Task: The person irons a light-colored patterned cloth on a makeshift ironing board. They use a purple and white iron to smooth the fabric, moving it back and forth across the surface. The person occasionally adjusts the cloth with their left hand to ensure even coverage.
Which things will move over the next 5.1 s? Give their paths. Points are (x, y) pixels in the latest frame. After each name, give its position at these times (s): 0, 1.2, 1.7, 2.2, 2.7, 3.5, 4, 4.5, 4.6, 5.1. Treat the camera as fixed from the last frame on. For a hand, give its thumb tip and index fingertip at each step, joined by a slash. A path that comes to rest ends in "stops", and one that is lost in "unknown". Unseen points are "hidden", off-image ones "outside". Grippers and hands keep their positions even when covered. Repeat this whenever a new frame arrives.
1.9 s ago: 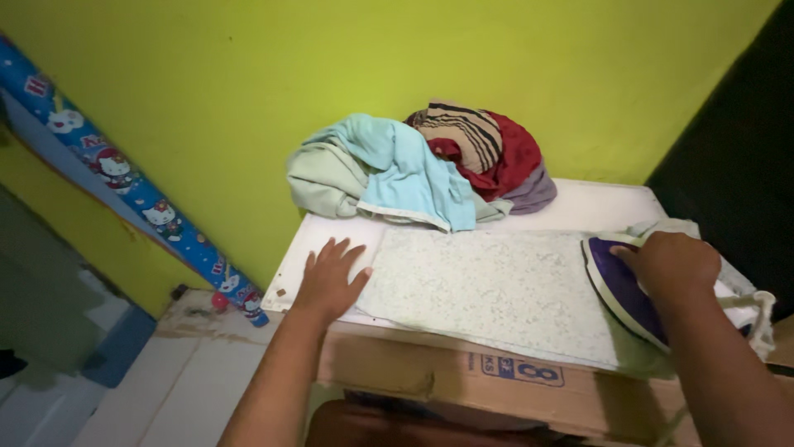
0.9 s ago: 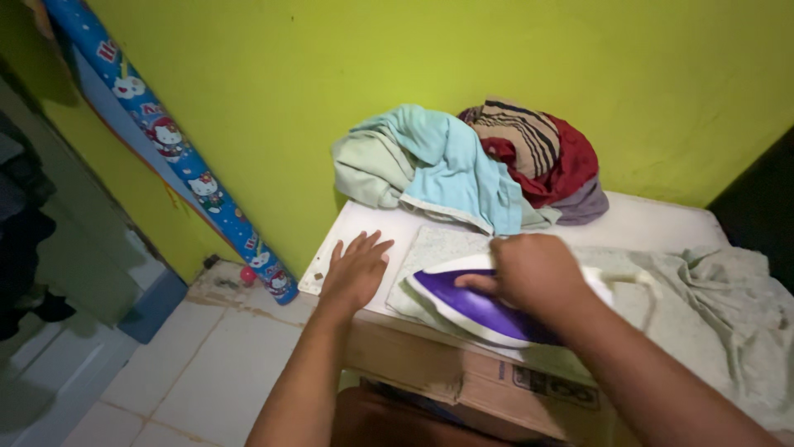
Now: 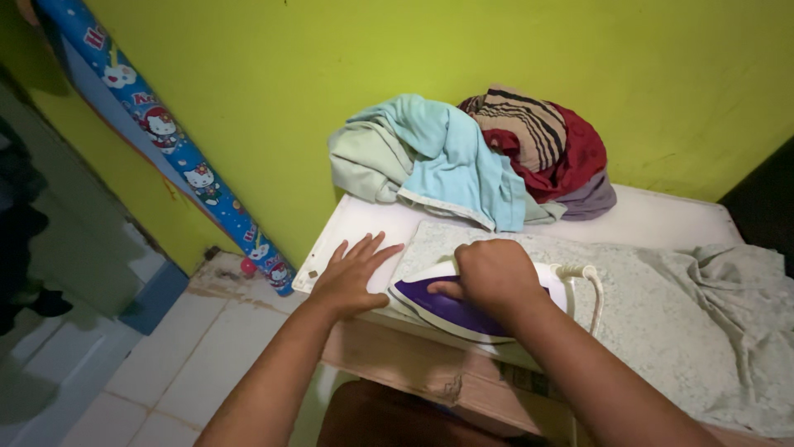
purple and white iron: (479, 299) (483, 298) (486, 295) (483, 293) (484, 275) (486, 262) (487, 266) (493, 265) stops
left hand: (384, 304)/(400, 246) (382, 308)/(411, 263) (382, 308)/(406, 256) (383, 310)/(401, 253) (385, 309)/(404, 251) (384, 307)/(410, 261) (391, 293)/(408, 261) (398, 294)/(404, 270) stops
right hand: (431, 292)/(475, 273) (440, 294)/(483, 271) (444, 294)/(487, 270) (441, 294)/(482, 267) (441, 259)/(485, 251) (445, 241)/(486, 238) (448, 243)/(489, 240) (452, 240)/(493, 241) (449, 235)/(490, 236) (454, 232)/(492, 231)

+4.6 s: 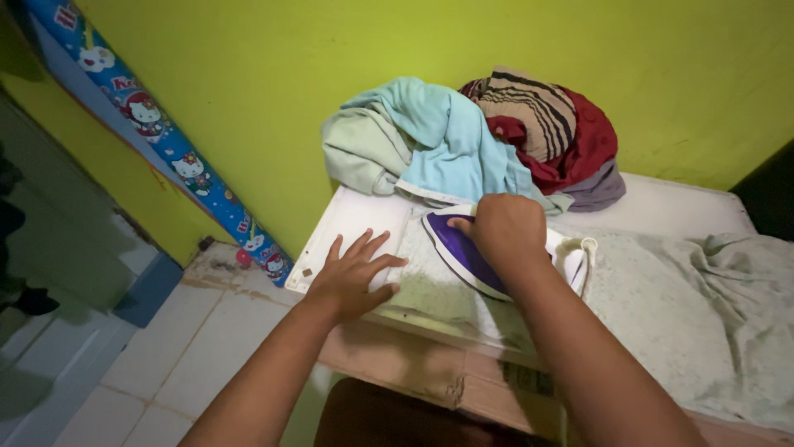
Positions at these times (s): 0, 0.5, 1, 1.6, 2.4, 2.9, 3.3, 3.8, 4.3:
purple and white iron: (491, 255) (496, 255) (531, 280) (517, 298) (482, 293) (480, 298) (478, 300) (482, 298) (491, 302)
left hand: (395, 290)/(402, 265) (395, 288)/(403, 263) (388, 279)/(392, 262) (378, 268)/(389, 243) (389, 235)/(415, 218) (377, 259)/(406, 238) (384, 246)/(405, 238) (384, 246)/(405, 236) (393, 247)/(405, 229)
right hand: (449, 229)/(491, 229) (454, 226)/(494, 225) (490, 244)/(540, 243) (471, 284)/(525, 265) (430, 284)/(475, 263) (434, 295)/(480, 271) (432, 258)/(469, 267) (439, 247)/(465, 256) (449, 252)/(475, 258)

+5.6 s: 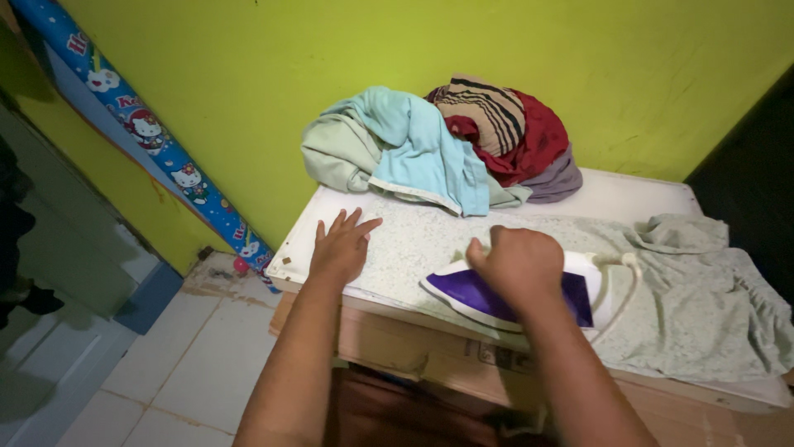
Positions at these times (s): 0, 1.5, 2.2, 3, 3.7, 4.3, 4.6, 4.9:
purple and white iron: (511, 293) (567, 288) (440, 243) (449, 244) (459, 248) (475, 249) (490, 253) (507, 254)
right hand: (473, 243)/(500, 250) (531, 236)/(562, 247) (406, 201)/(429, 208) (414, 204)/(436, 209) (425, 204)/(446, 210) (442, 208)/(464, 215) (457, 209)/(477, 216) (474, 207)/(497, 216)

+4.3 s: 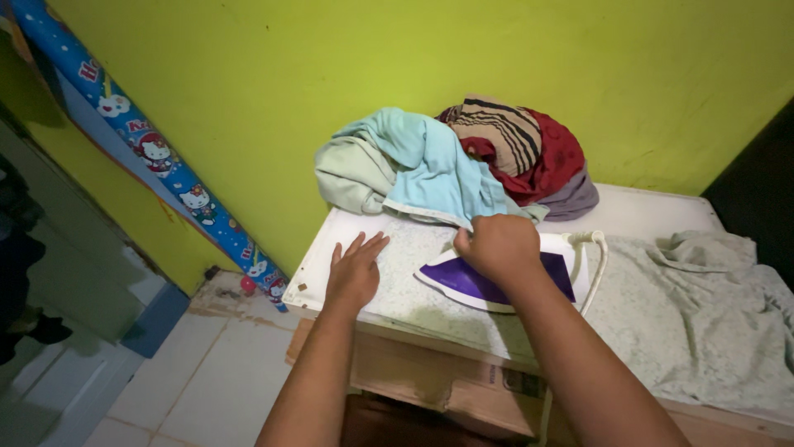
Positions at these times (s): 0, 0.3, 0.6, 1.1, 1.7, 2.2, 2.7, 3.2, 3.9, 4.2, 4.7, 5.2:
purple and white iron: (496, 273) (511, 277) (529, 277) (559, 285) (589, 293) (601, 299) (493, 248) (467, 240) (475, 240) (481, 237) (493, 239) (507, 242)
left hand: (369, 263)/(387, 240) (370, 263)/(388, 241) (370, 263)/(388, 241) (369, 263)/(387, 242) (369, 263)/(388, 241) (372, 261)/(388, 240) (384, 264)/(387, 238) stops
right hand: (462, 231)/(483, 237) (477, 232)/(497, 239) (494, 230)/(517, 239) (525, 241)/(546, 249) (556, 251)/(575, 259) (568, 251)/(589, 261) (464, 203)/(490, 215) (435, 199)/(457, 210) (442, 201)/(463, 209) (453, 191)/(470, 202) (472, 189)/(484, 200) (482, 192)/(497, 203)

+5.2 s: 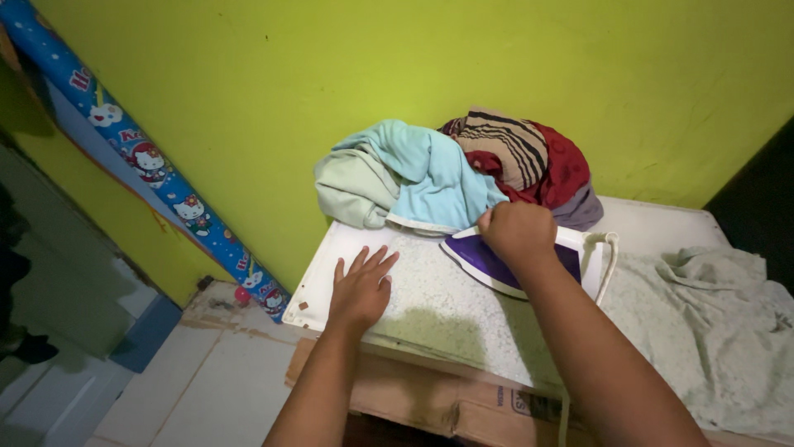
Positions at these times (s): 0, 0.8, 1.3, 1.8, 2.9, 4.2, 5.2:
purple and white iron: (515, 261) (566, 270) (631, 288) (626, 295) (474, 296) (552, 293) (622, 322)
right hand: (490, 209)/(504, 220) (537, 218)/(556, 238) (610, 230)/(628, 253) (598, 239)/(621, 254) (434, 258)/(459, 261) (520, 239)/(542, 252) (590, 267)/(614, 283)

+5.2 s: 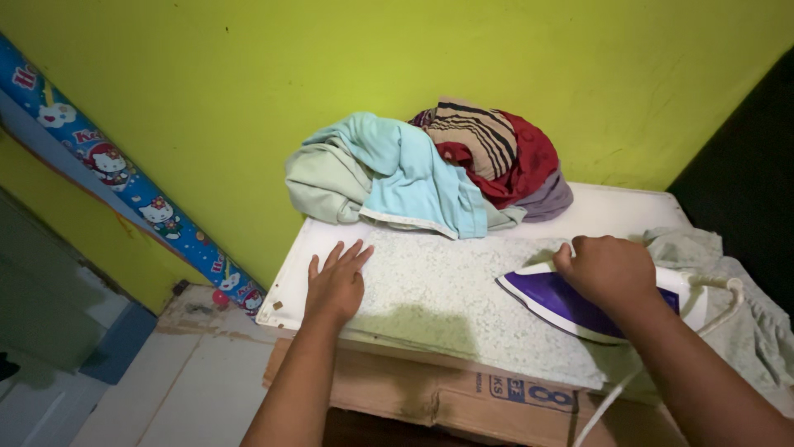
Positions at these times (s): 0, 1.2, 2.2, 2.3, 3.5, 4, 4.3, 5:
purple and white iron: (593, 302) (438, 306) (520, 339) (538, 343) (545, 319) (438, 295) (454, 288) (580, 310)
right hand: (562, 250)/(585, 264) (397, 267)/(422, 272) (479, 300)/(505, 301) (497, 303)/(524, 306) (509, 269)/(538, 280) (398, 254)/(423, 261) (420, 241)/(444, 253) (549, 259)/(575, 271)

